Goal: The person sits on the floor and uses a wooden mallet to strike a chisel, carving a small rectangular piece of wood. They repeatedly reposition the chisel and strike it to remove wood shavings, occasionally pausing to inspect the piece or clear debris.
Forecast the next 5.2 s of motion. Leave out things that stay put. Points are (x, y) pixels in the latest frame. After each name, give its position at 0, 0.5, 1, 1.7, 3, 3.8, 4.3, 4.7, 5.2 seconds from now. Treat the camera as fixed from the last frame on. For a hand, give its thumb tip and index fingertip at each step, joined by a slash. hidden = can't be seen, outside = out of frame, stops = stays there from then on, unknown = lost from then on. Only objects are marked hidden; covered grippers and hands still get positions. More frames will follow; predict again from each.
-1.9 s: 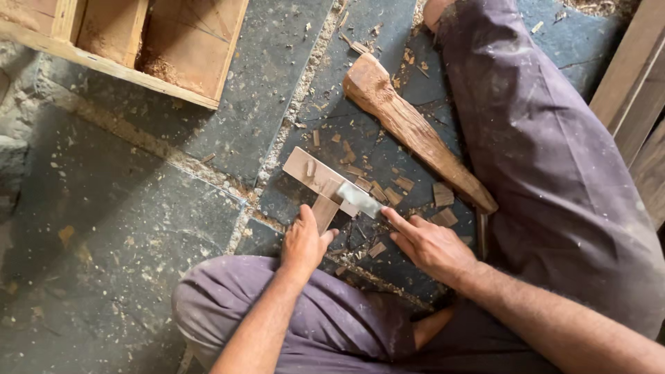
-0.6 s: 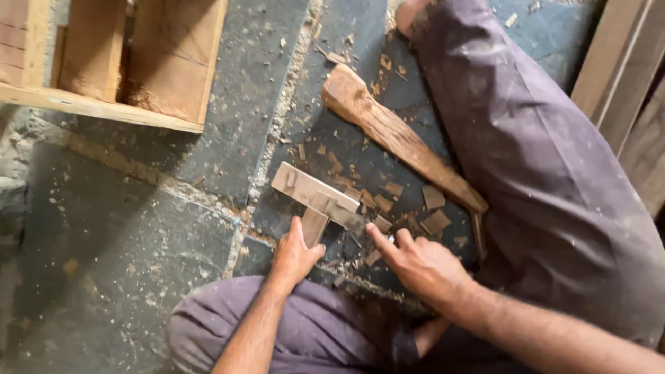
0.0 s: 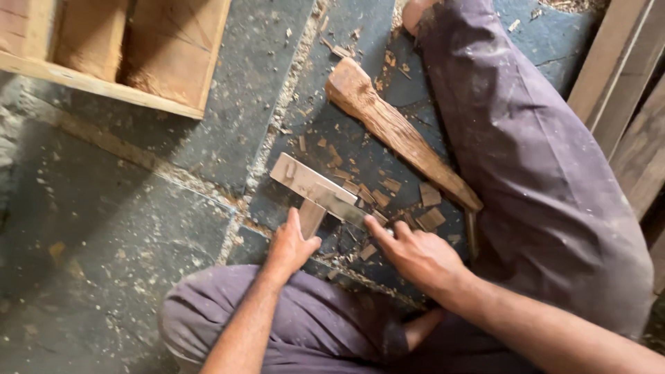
chisel with wooden handle: (371, 222) (341, 210) (372, 196) (387, 262) stops
wooden rail with tenon end: (306, 222) (312, 221) (313, 213) (323, 206) (295, 225) (302, 231) (308, 227) (299, 232) (293, 240)
left hand: (317, 240)/(296, 214) (321, 237)/(296, 204) (333, 229)/(296, 202) (337, 222)/(313, 188) (176, 229)/(200, 200) (218, 238)/(213, 217) (227, 279)/(208, 217) (224, 279)/(207, 222) (224, 280)/(202, 208)
right hand: (396, 250)/(370, 214) (368, 233)/(347, 199) (384, 202)/(390, 177) (392, 272)/(391, 255) (443, 233)/(423, 223) (454, 222)/(429, 208) (448, 222)/(442, 182) (420, 241)/(410, 211) (401, 269)/(386, 252)

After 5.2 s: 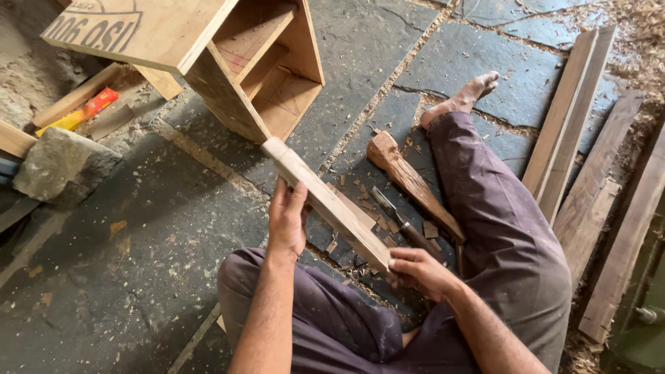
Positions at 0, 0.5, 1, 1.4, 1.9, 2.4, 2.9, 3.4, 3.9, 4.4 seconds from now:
wooden rail with tenon end: (330, 208) (345, 239) (354, 253) (367, 255) (361, 259) (367, 249) (369, 255) (367, 254) (362, 206) (315, 202)
left hand: (304, 189)/(291, 164) (329, 193)/(311, 170) (345, 200)/(325, 172) (375, 220)/(364, 215) (287, 261)/(289, 237) (291, 235)/(299, 204) (391, 212)/(359, 187) (387, 217)/(364, 183) (382, 173)/(375, 142) (354, 184)/(355, 164)
right hand: (392, 263)/(380, 258) (380, 303)/(370, 308) (370, 289)/(355, 275) (364, 290)/(362, 269) (353, 287)/(352, 270) (363, 283)/(360, 264) (366, 284)/(361, 261) (371, 285)/(362, 260) (369, 277)/(372, 244) (376, 240)/(380, 226)

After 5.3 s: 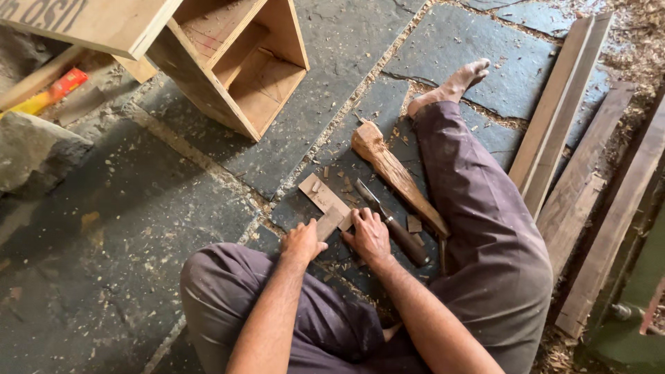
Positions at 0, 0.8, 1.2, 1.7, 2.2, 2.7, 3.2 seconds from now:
chisel with wooden handle: (391, 221) (368, 214) (296, 177) (292, 195) (302, 207) (299, 210) (308, 202)
wooden mallet: (395, 177) (395, 177) (391, 165) (393, 164) (391, 116) (326, 182) (471, 104)
left hand: (326, 248)/(313, 222) (362, 250)/(373, 214) (319, 171)/(302, 166) (302, 187)/(291, 186) (320, 200)/(312, 199) (318, 198)/(313, 199) (324, 197)/(316, 200)
right hand: (343, 237)/(354, 211) (368, 212)/(362, 208) (388, 197)/(401, 172) (397, 191)/(410, 174) (376, 169)/(389, 133) (358, 202)/(346, 166) (363, 182)/(376, 158)

